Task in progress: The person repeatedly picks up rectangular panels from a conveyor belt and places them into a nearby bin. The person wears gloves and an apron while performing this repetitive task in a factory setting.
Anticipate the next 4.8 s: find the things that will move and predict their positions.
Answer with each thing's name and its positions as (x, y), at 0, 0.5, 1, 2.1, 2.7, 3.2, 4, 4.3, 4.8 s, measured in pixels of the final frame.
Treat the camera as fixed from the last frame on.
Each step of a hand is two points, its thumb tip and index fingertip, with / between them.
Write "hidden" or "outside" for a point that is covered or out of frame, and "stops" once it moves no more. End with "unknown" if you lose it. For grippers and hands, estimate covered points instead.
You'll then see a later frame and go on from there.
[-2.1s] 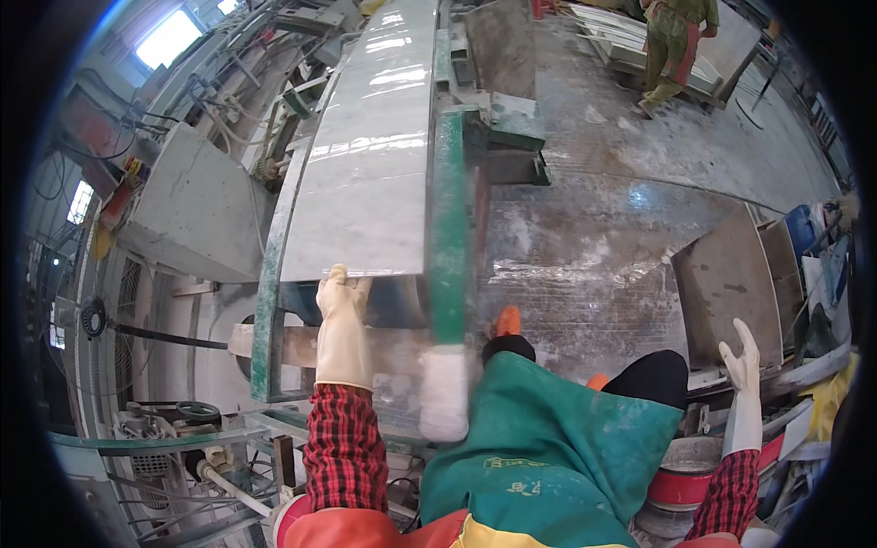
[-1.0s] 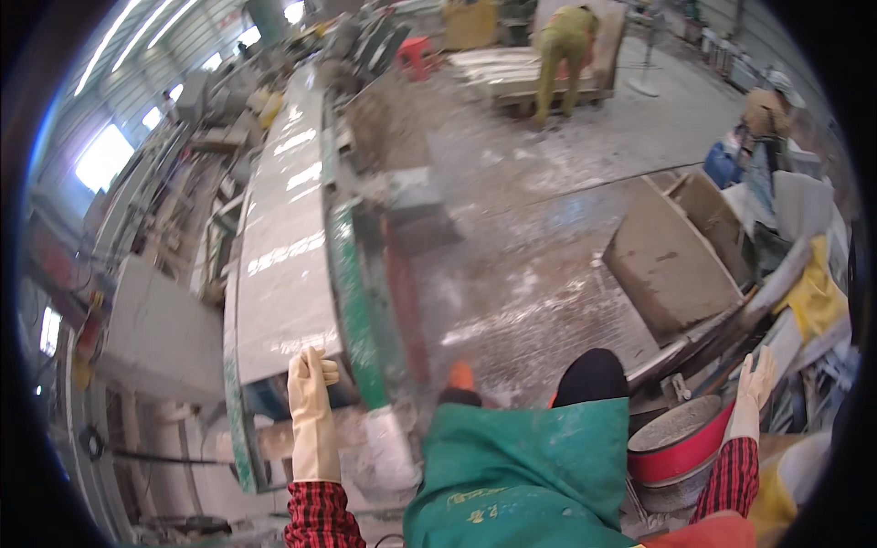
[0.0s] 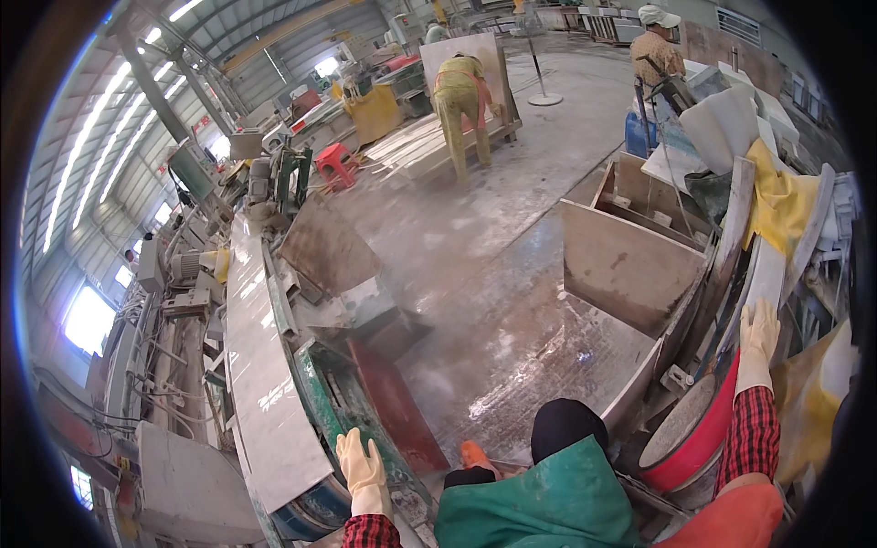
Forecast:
white marble strip: (765, 284) (765, 284) (765, 284) (765, 284) (765, 284) (765, 284) (763, 303) (782, 288) (587, 257)
left hand: (369, 444)/(354, 431) (368, 445)/(356, 434) (369, 444)/(357, 433) (371, 443)/(359, 432) (373, 442)/(361, 431) (375, 439)/(364, 431) (376, 437)/(368, 431) (382, 433)/(373, 426) (359, 420)/(368, 411)
right hand: (751, 308)/(763, 300) (746, 309)/(761, 298) (745, 312)/(758, 303) (741, 324)/(753, 315) (738, 330)/(753, 319) (728, 343)/(750, 329) (730, 359)/(761, 345) (752, 333)/(763, 317) (586, 319)/(589, 277)

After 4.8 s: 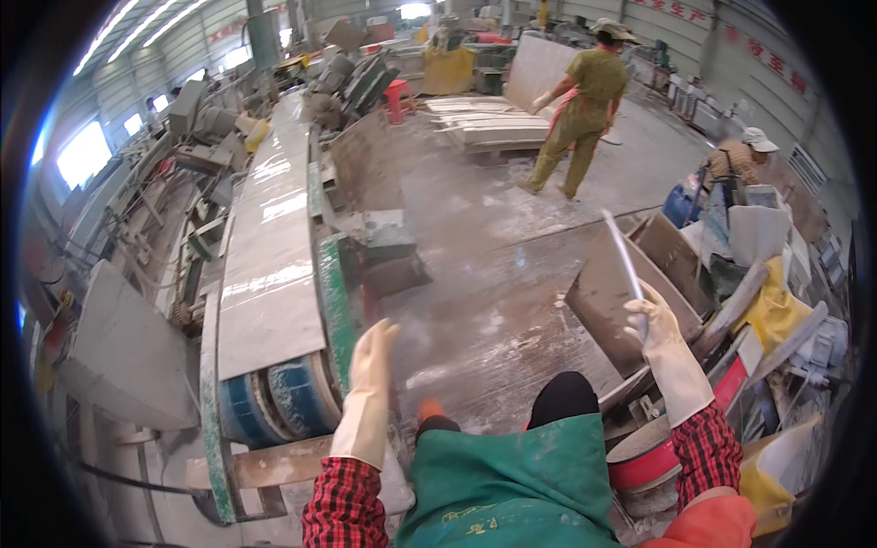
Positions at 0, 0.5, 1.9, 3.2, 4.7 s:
white marble strip: (626, 271) (314, 356) (274, 383) (271, 380) (273, 358)
left hand: (384, 326)/(391, 322) (313, 366)/(317, 352) (270, 386)/(271, 381) (265, 382)/(267, 377) (354, 370)/(346, 349)
right hand: (628, 309)/(633, 282) (385, 379)/(346, 354) (639, 366)/(642, 351) (634, 376)/(636, 360) (716, 383)/(728, 375)

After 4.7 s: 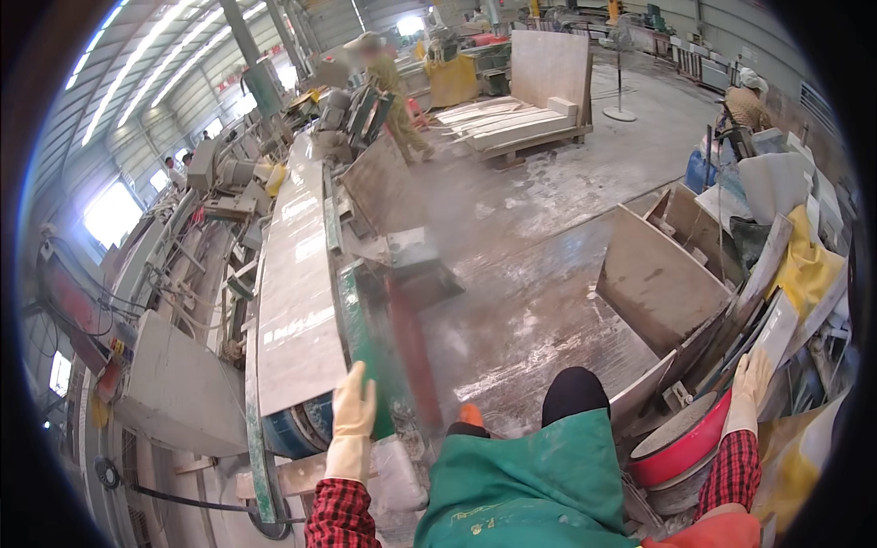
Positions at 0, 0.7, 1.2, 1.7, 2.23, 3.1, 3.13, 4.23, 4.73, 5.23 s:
white marble strip: (773, 337) (773, 337) (773, 337) (773, 337) (773, 337) (763, 347) (764, 344) (767, 334) (470, 278) (305, 372)
left hand: (370, 384)/(360, 365) (389, 387)/(382, 369) (392, 386)/(385, 369) (391, 386)/(385, 370) (392, 386)/(386, 369) (394, 384)/(389, 368) (395, 384)/(389, 369) (388, 372)/(389, 364) (446, 311)/(461, 308) (299, 387)/(303, 380)
right hand: (749, 357)/(761, 346) (748, 352)/(761, 345) (745, 354)/(758, 347) (742, 359)/(754, 352) (739, 363)/(753, 355) (732, 375)/(752, 364) (732, 375)/(753, 365) (754, 304)/(763, 303) (529, 322)/(515, 280) (437, 333)/(408, 305)

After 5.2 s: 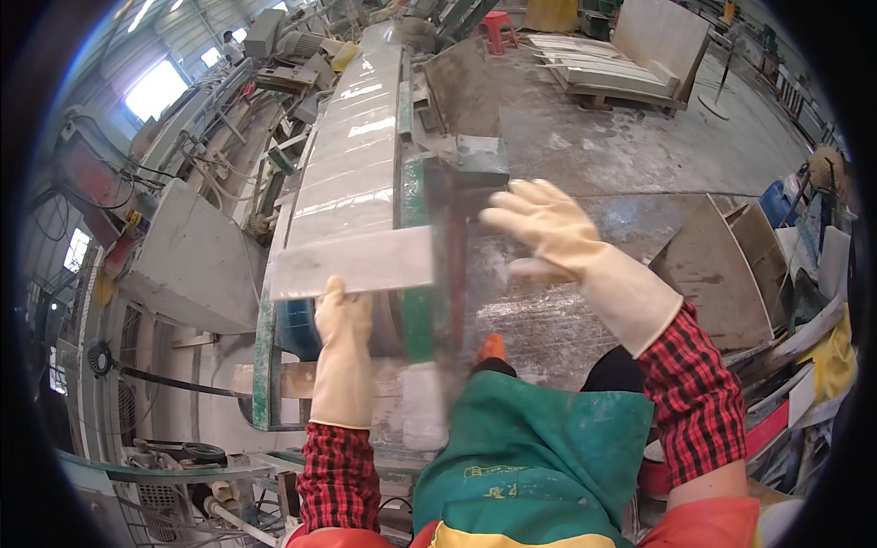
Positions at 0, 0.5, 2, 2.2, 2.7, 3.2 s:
white marble strip: (352, 263) (337, 298) (340, 288) stops
left hand: (338, 278)/(344, 270) (326, 309)/(327, 301) (328, 292)/(336, 308) (325, 291)/(333, 317) (436, 281)/(433, 261) (435, 291)/(433, 270)
right hand: (527, 261)/(505, 218) (722, 345)/(731, 323) (722, 370)/(730, 349) (731, 373)/(742, 353) (762, 402)/(769, 399) (761, 417)/(768, 412)

